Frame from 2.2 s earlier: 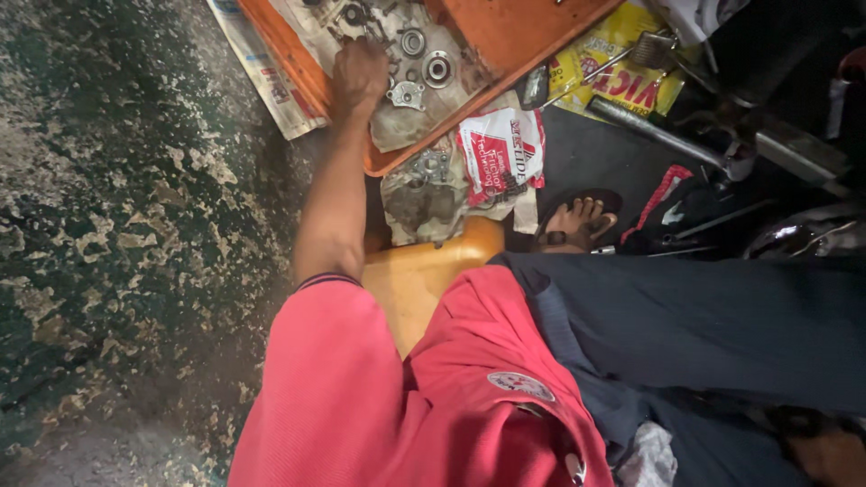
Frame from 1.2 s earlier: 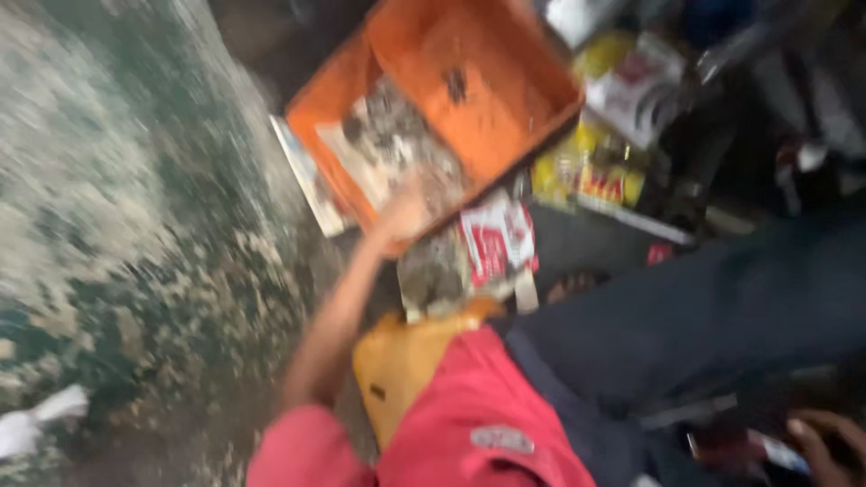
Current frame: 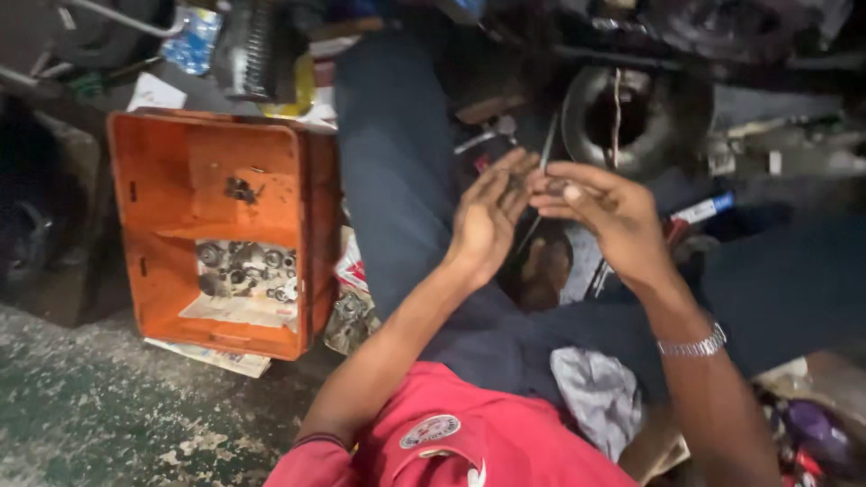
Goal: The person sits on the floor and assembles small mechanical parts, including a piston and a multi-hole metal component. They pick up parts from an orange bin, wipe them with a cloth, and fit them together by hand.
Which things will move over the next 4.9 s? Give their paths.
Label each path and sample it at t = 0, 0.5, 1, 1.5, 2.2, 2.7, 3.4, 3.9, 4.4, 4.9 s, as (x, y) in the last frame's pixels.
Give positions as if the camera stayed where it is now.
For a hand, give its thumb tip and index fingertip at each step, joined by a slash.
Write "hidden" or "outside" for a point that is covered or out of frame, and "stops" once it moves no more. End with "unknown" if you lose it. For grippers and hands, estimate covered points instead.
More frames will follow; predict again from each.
small dark metal nut: hidden (542, 190) (545, 195) (548, 208) (538, 207) (534, 198) hidden hidden (522, 208) (526, 208)
shiny metal washer: hidden (559, 194) (568, 202) (563, 212) (550, 206) (575, 187) hidden hidden hidden hidden
left hand: (504, 174)/(525, 158) (535, 200)/(538, 173) (535, 207)/(538, 179) (542, 221)/(539, 192) (526, 205)/(534, 193) (524, 201)/(532, 183) (527, 171)/(534, 162) (519, 178)/(527, 167) (508, 205)/(516, 191) (516, 208)/(522, 194)
right hand: (574, 192)/(556, 176) (578, 196)/(572, 179) (580, 210)/(576, 184) (577, 219)/(572, 195) (567, 218)/(567, 203) (587, 195)/(588, 176) (668, 53)/(668, 53) (718, 40)/(706, 39) (707, 79)/(706, 60) (718, 84)/(713, 60)

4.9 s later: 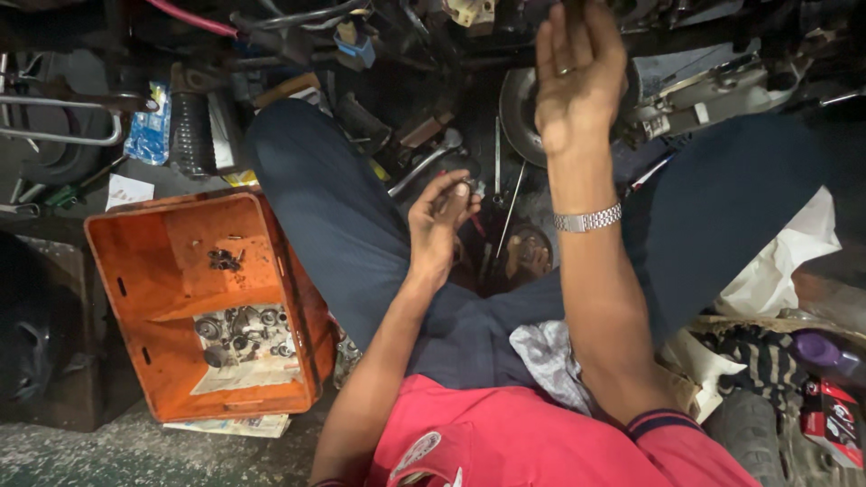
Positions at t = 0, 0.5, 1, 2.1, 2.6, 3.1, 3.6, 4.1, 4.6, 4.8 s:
small dark metal nut: (472, 187) (466, 185) (465, 182) (506, 189) (541, 145) (572, 184) (562, 138) hidden hidden hidden
left hand: (461, 189)/(466, 175) (457, 189)/(460, 176) (456, 189)/(459, 177) (492, 210)/(490, 191) (467, 184)/(472, 172) (477, 186)/(485, 180) stops
right hand: (601, 19)/(593, 0) (598, 28)/(586, 5) (490, 135)/(494, 115) (516, 205)/(523, 179) (530, 163)/(596, 136) (560, 207)/(660, 162) (573, 162)/(581, 131) (589, 31)/(581, 25) unknown

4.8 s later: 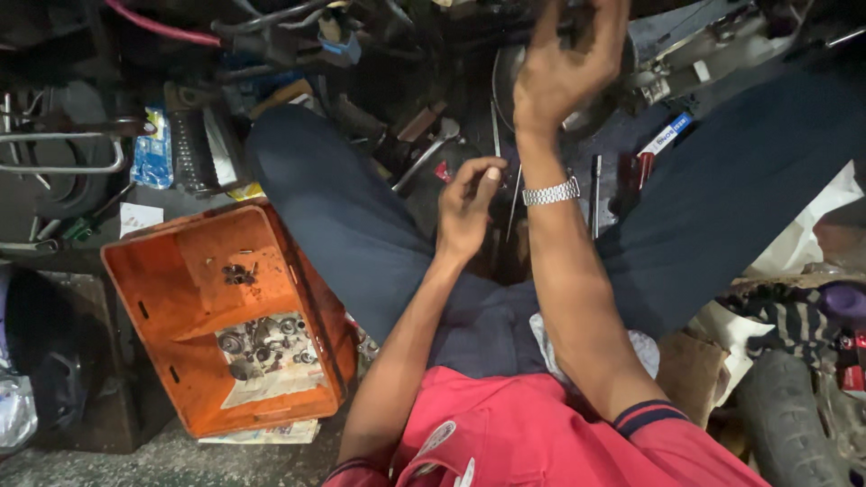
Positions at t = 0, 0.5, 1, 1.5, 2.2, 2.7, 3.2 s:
left hand: (494, 171)/(502, 164) (502, 171)/(509, 163) (506, 174)/(510, 165) (507, 168)/(512, 157) outside outside outside
right hand: outside (544, 8)/outside (547, 27)/(560, 7) (543, 18)/(538, 17) outside outside outside

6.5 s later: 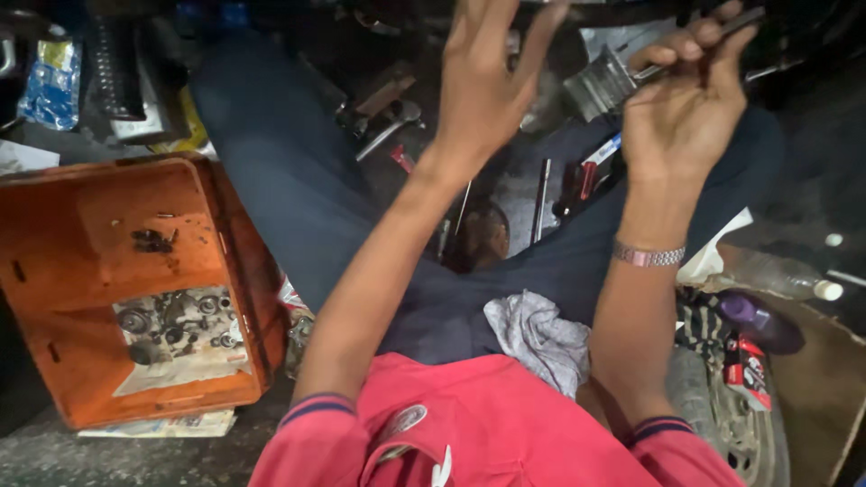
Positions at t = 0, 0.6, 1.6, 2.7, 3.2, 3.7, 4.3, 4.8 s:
metal socket tool with rod handle: (612, 81) (591, 100) (474, 209) (186, 303) (183, 275) (179, 247) (176, 218) (176, 218)
left hand: (546, 18)/outside (561, 128)/(554, 85) (518, 250)/(530, 213) (179, 302)/(195, 281) unknown
right hand: (757, 28)/(730, 17) (701, 53)/(685, 60) (484, 218)/(450, 197) (570, 135)/(564, 121) (583, 145)/(583, 138) (586, 153)/(585, 139) (566, 180)/(564, 166) (589, 312)/(584, 298)

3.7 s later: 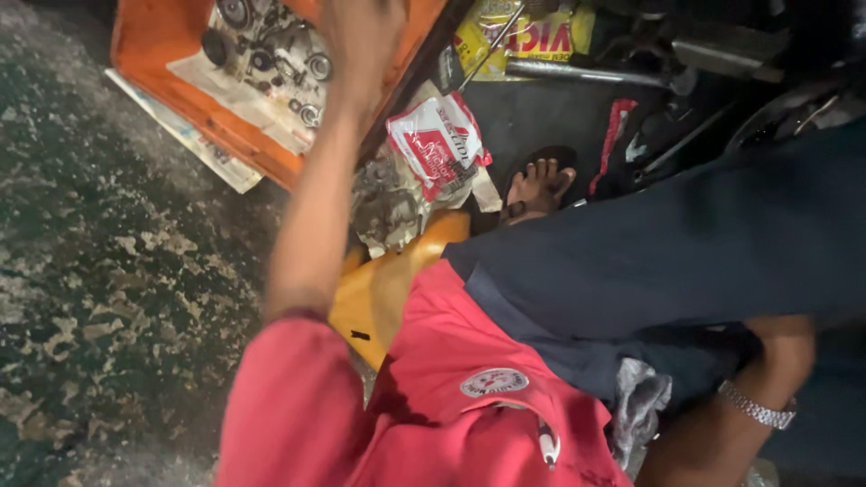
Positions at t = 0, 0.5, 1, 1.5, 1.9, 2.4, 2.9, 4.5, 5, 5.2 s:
metal socket tool with rod handle: (381, 37) outside stops
round multi-hole metal holder with flat handle: (711, 315) (711, 315) (711, 315) (711, 315) (713, 326) (762, 431) (748, 465) hidden hidden hidden
right hand: (744, 291)/(756, 279) (798, 373)/(807, 358) (616, 403)/(621, 389) (664, 299)/(672, 314) (672, 315)/(682, 330) (684, 445)/(677, 409) (643, 462)/(623, 445) unknown

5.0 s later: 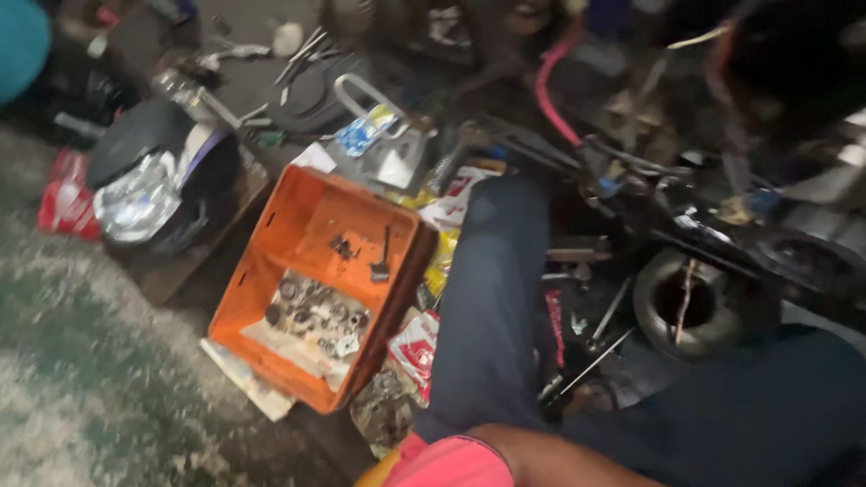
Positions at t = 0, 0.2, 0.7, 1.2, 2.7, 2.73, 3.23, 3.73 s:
round multi-hole metal holder with flat handle: hidden hidden outside outside (711, 389) (712, 391) (716, 419) (709, 415)

